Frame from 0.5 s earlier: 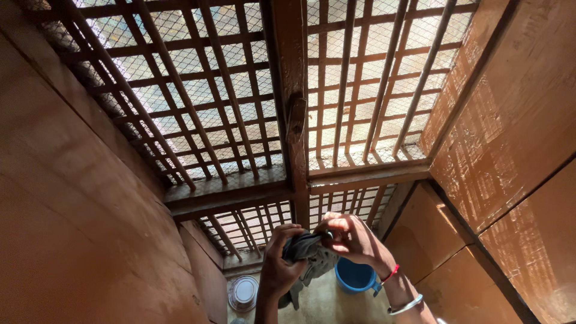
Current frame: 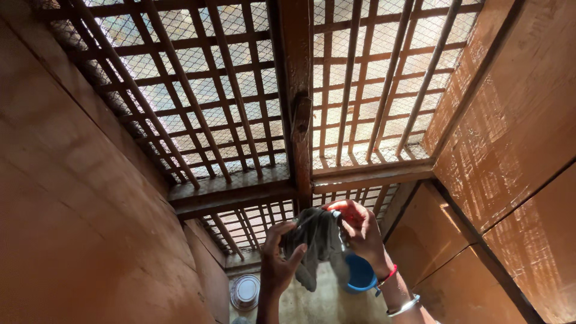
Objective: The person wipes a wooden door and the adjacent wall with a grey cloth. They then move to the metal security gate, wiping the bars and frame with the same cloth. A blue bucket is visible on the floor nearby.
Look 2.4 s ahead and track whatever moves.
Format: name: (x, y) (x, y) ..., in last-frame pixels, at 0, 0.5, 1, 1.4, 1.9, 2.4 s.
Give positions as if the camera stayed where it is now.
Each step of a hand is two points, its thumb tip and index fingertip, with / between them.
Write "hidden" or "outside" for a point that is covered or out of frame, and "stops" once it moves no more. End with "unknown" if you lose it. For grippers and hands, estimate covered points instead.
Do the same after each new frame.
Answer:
grey cloth: (317, 243) (321, 252) (308, 254) (320, 250) (323, 256) (319, 236)
left hand: (305, 247)/(294, 225) (302, 237)/(302, 234) (301, 218)/(303, 217) (314, 218)/(321, 213) (314, 220)/(310, 209) (317, 235)/(308, 216)
right hand: (335, 220)/(330, 210) (339, 213)/(331, 209) (334, 228)/(327, 219) (323, 235)/(324, 213) (322, 231)/(320, 219) (318, 183)/(329, 175)

